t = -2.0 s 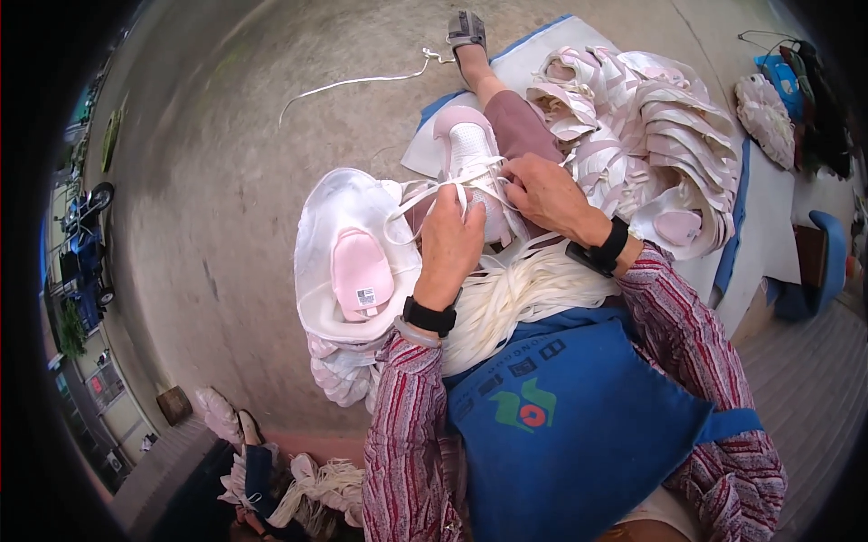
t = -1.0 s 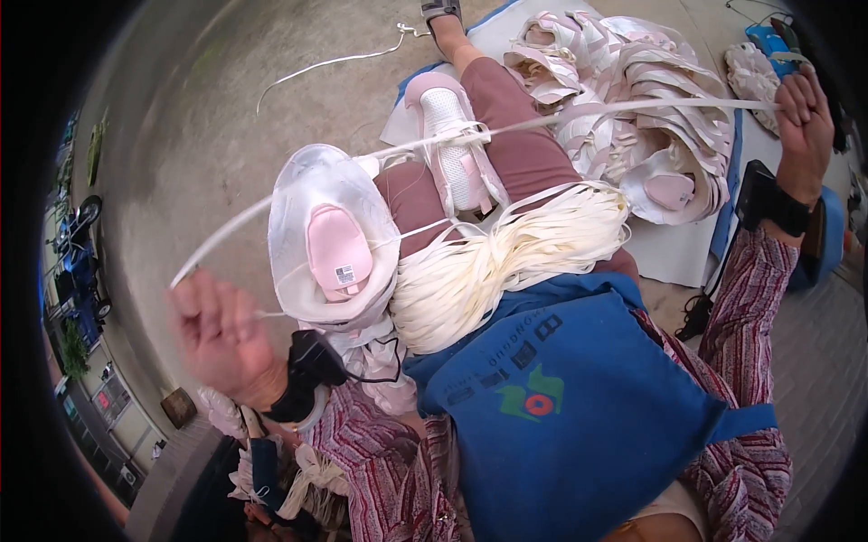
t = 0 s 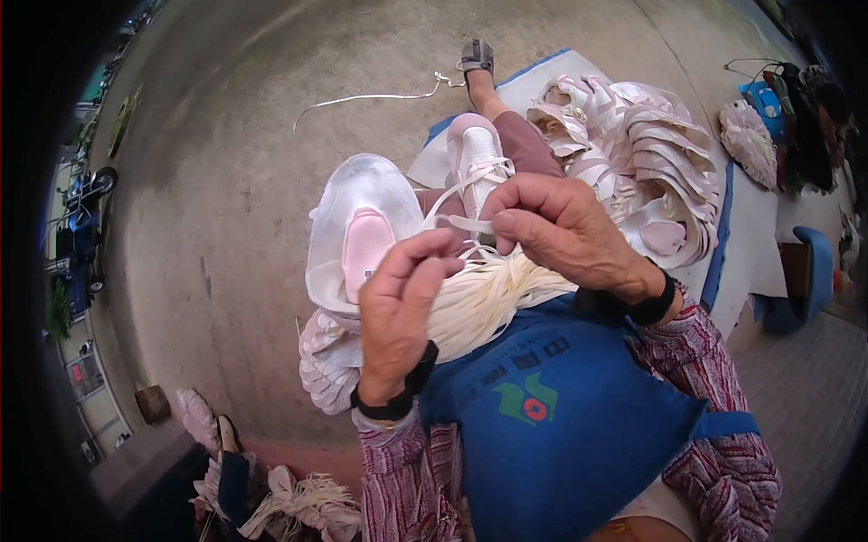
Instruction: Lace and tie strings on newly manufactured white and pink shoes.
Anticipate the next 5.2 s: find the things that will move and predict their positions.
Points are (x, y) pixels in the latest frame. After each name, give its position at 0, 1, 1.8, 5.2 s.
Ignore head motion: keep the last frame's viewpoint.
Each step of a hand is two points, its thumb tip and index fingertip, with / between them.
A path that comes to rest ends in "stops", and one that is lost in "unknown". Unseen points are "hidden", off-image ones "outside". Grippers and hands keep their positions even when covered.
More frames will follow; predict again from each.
white shoelace: (468, 203) (482, 210) (486, 211) (376, 87)
left hand: (432, 262)/(439, 237) (470, 290)/(470, 269) (479, 289)/(474, 288) unknown
right hand: (497, 220)/(488, 225) (478, 272)/(456, 271) (498, 278)/(475, 272) (497, 179)/(496, 169)

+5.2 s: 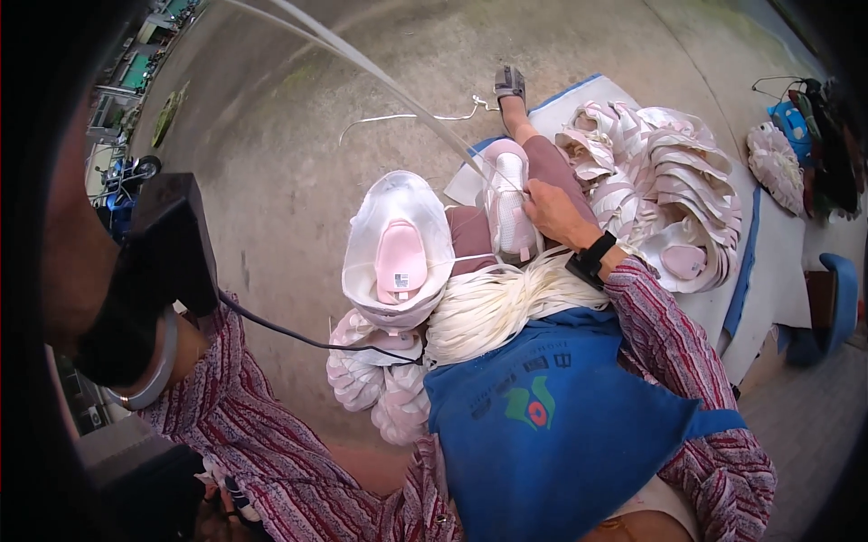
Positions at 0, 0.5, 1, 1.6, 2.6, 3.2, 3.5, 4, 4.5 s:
white and pink shoe upper: (510, 199) (517, 227) (527, 219) (527, 219) (527, 219) (527, 219) (527, 219) (503, 200) (500, 199)
white shoelace: (420, 111) outside hidden (783, 92) (755, 120) (691, 165) (599, 234) (410, 259) (445, 239)
right hand: (527, 201)/(527, 192) (488, 189)/(499, 189) outside/(518, 8) unknown

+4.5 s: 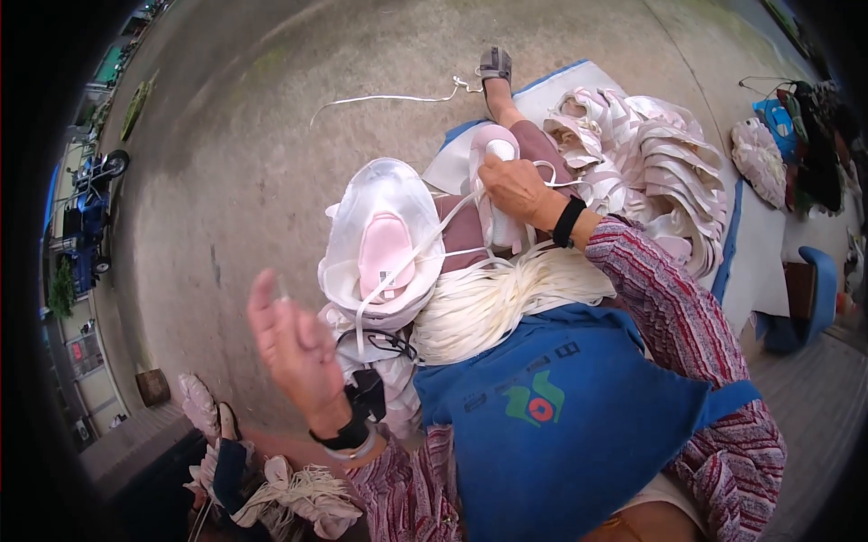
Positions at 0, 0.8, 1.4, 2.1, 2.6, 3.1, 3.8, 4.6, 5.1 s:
white and pink shoe upper: (499, 187) (506, 183) (524, 191) (524, 191) (524, 191) (524, 191) (490, 183) (498, 184) (498, 184)
white shoelace: (441, 228) (491, 180) (501, 180) (508, 166) (656, 191) (607, 230) (492, 208) (555, 249) (492, 220)
left hand: (278, 308)/(269, 276) (490, 202)/(471, 190) (483, 197)/(469, 187) (499, 143)/(508, 137) (501, 212)/(523, 256) (527, 199)/(541, 205) (503, 223)/(506, 240) (493, 216)/(510, 222) (481, 254)/(493, 273)
right hand: (490, 185)/(494, 183) (509, 186)/(510, 174) (536, 171)/(536, 173) (512, 139)/(494, 136) unknown

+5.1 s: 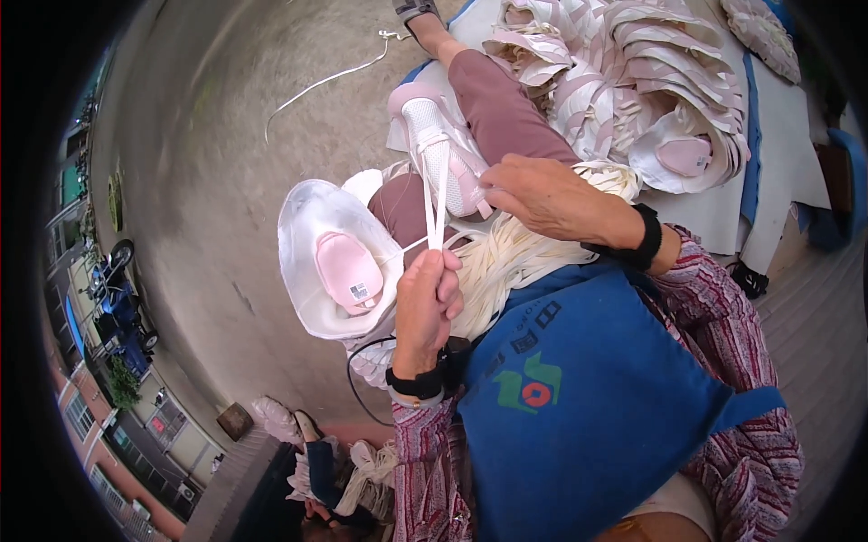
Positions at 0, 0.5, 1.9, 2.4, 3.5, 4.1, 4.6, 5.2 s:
white shoelace: (435, 203) (482, 199) (448, 170) (434, 165) (433, 160) (448, 151) (442, 157) (440, 146)
left hand: (434, 247)/(455, 263) (507, 253)/(516, 266) (444, 195)/(456, 178) (435, 190)/(448, 184) (215, 418)/(216, 419) (317, 265)/(312, 247) (425, 186)/(420, 193) (404, 182)/(406, 186)
right hand: (494, 198)/(494, 184) (455, 193)/(458, 201) (502, 187)/(491, 180) (465, 189)/(442, 165) (742, 53)/(735, 47) (554, 99)/(536, 89) (488, 182)/(498, 169) (494, 116)/(491, 105)

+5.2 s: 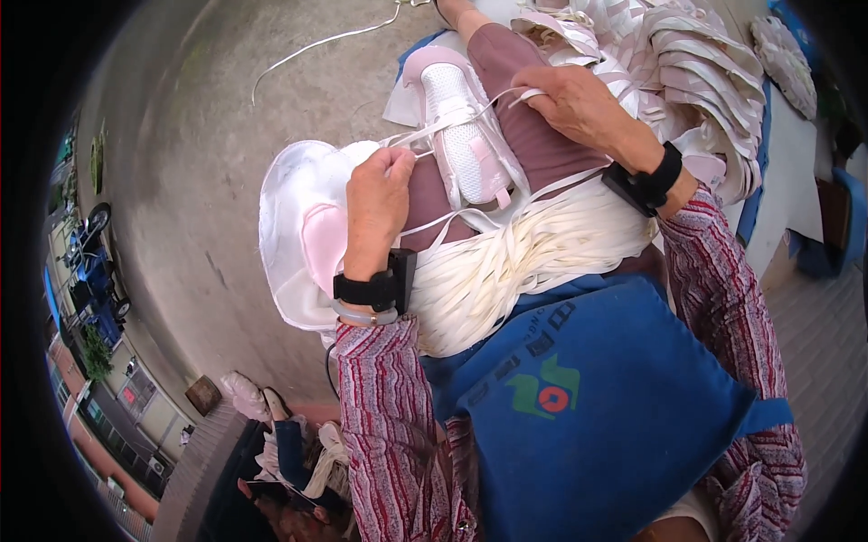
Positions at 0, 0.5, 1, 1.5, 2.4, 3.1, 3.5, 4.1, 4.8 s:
white and pink shoe upper: (458, 126) (458, 126) (458, 126) (458, 127) (454, 128) (451, 129) (459, 124) (475, 103) (467, 108)
left hand: (409, 157)/(409, 162) (416, 139)/(418, 149) (421, 148)/(427, 153) (428, 137)/(430, 147) (425, 144)/(420, 147) (437, 170)/(436, 162) (443, 162)/(438, 152) (477, 136)/(471, 125) (474, 136)/(468, 133)
right hand: (525, 96)/(522, 84) (510, 125)/(514, 131) (503, 115)/(503, 114) (494, 121)/(493, 115) (486, 131)/(496, 110) (489, 160)/(498, 135) (496, 148)/(501, 132) (522, 133)/(508, 123) (503, 140)/(496, 125)

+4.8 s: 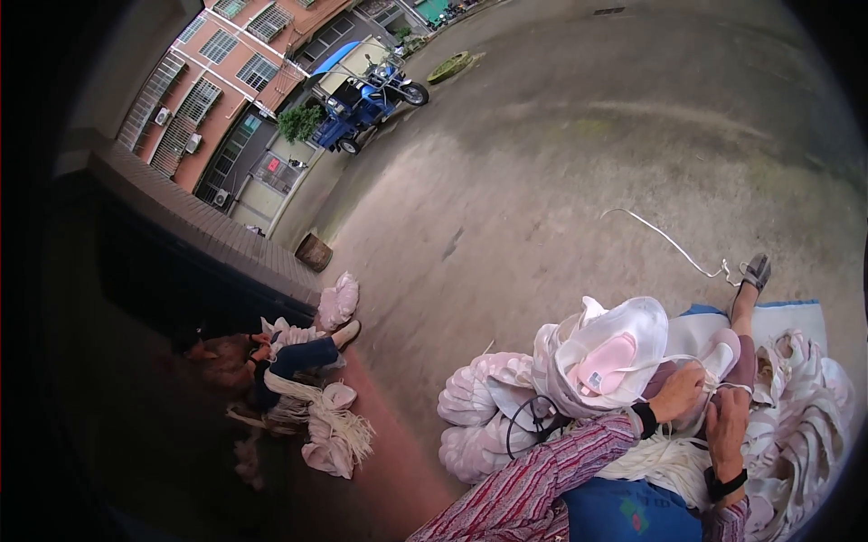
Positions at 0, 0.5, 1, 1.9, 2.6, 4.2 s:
white shoelace: (708, 383) (705, 376) (698, 368) stops
left hand: (701, 389)/(700, 385) (695, 390)/(701, 370) (691, 381)/(691, 369) (687, 378)/(691, 368) (680, 411)/(690, 377) (674, 408)/(674, 391)
right hand: (715, 403)/(720, 394) (700, 400)/(703, 397) (699, 382)/(704, 379) (701, 387)/(704, 387) (709, 372)/(708, 374) (701, 388)/(708, 381)

